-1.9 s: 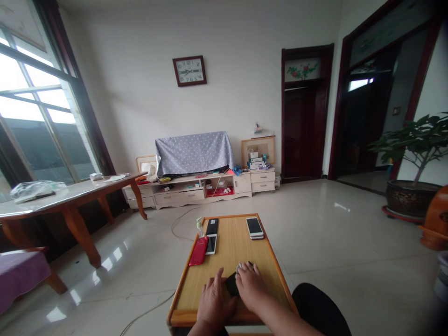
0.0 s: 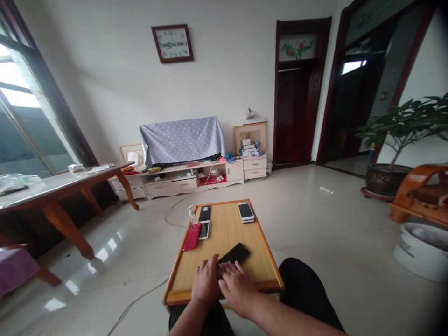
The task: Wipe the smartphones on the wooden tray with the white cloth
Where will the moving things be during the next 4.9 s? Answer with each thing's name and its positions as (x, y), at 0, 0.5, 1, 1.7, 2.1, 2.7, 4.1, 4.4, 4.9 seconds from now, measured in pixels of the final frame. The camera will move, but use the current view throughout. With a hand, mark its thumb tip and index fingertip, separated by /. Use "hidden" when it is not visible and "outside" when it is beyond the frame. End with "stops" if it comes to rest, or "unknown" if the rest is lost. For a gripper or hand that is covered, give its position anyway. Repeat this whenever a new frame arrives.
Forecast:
small white cloth: (224, 267) (235, 258) (241, 254) (226, 266) (222, 259) (226, 256) (237, 248) (221, 267) (237, 252)
right hand: (222, 279)/(218, 268) (232, 268)/(229, 262) (238, 263)/(236, 256) (225, 276)/(220, 272) (219, 268)/(217, 260) (225, 263)/(223, 256) (235, 254)/(233, 248) (220, 278)/(215, 269) (234, 262)/(232, 256)

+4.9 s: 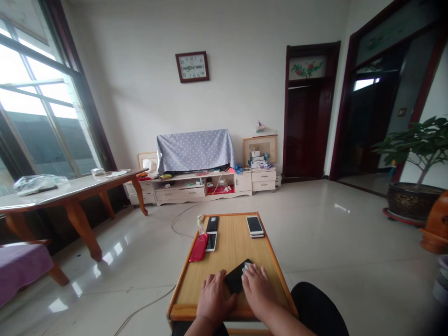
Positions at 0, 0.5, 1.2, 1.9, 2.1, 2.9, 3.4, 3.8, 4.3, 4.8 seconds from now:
small white cloth: (247, 268) (246, 268) (235, 274) (225, 279) (238, 267) (235, 267) (229, 270) (231, 279) (248, 265) (230, 273)
right hand: (243, 278)/(241, 271) (243, 276)/(240, 272) (232, 282)/(230, 277) (222, 288)/(218, 282) (236, 271)/(233, 269) (233, 272)/(231, 269) (228, 277)/(225, 272) (229, 292)/(223, 284) (248, 273)/(245, 267) (228, 284)/(225, 274)

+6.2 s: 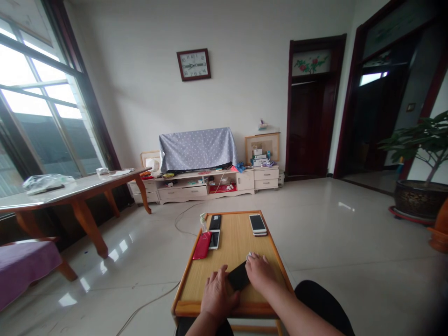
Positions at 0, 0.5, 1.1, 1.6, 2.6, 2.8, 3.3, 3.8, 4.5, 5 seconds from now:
black smartphone: (241, 274) (243, 275) (246, 273) (245, 272) (240, 250) (239, 248) (243, 243) stops
small white cloth: (251, 257) (241, 266) (246, 274) (245, 274) (240, 248) (240, 248) (236, 244) (235, 239) (244, 234) (247, 232)
left hand: (234, 296)/(227, 268) (235, 294)/(228, 268) (235, 292)/(231, 270) (236, 292)/(231, 271) (234, 266)/(228, 250) (235, 264)/(230, 250) (235, 255)/(232, 245) stops
right hand: (248, 261)/(246, 256) (240, 274)/(236, 266) (243, 285)/(238, 276) (243, 289)/(239, 279) (241, 260)/(237, 253) (241, 259)/(237, 253) (236, 254)/(230, 250) (236, 245)/(231, 240) (241, 241)/(240, 236) (244, 238)/(243, 234)

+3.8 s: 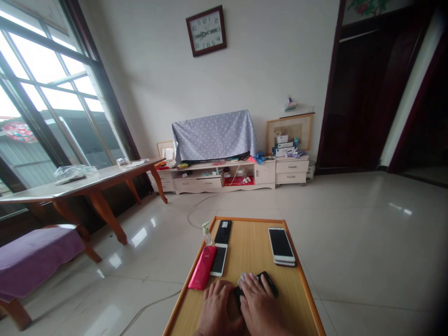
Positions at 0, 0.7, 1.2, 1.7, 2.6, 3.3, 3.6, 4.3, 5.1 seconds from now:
small white cloth: (244, 281) (259, 276) (264, 274) (266, 274) (251, 299) (272, 282) (252, 298) (247, 297) (262, 273)
right hand: (244, 297)/(238, 281) (254, 291)/(252, 277) (258, 287)/(257, 273) (259, 286)/(259, 273) (243, 330)/(241, 306) (268, 301)/(266, 284) (242, 326)/(242, 305) (240, 323)/(237, 305) (258, 283)/(256, 272)

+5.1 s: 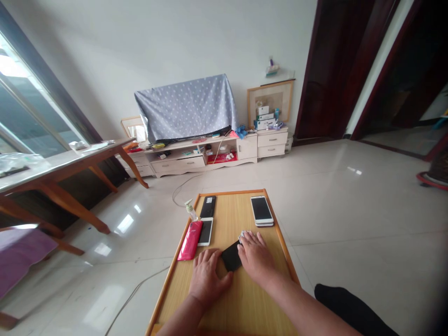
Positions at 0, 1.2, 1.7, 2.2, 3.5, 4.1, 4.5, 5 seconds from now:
small white cloth: (244, 237) (246, 242) (239, 250) (250, 241) (231, 263) (247, 253) (247, 245) (243, 243)
right hand: (240, 245)/(238, 236) (244, 257)/(243, 245) (241, 266)/(234, 257) (256, 239)/(252, 236) (223, 281)/(223, 268) (244, 264)/(242, 254) (243, 253)/(242, 245) (238, 253)/(237, 244)

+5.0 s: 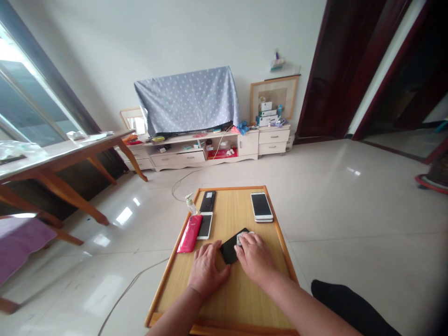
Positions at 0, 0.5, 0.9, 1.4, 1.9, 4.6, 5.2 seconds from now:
black smartphone: (236, 245) (235, 246) (237, 244) (235, 245) (234, 246) hidden (221, 260)
small white cloth: (242, 238) (241, 232) (225, 243) (242, 244) (239, 239) (246, 258) (252, 260)
right hand: (237, 248)/(236, 239) (238, 241)/(238, 232) (222, 258)/(219, 246) (241, 252)/(236, 248) (236, 249)/(232, 243) (254, 255)/(249, 248) (259, 259)/(254, 251)

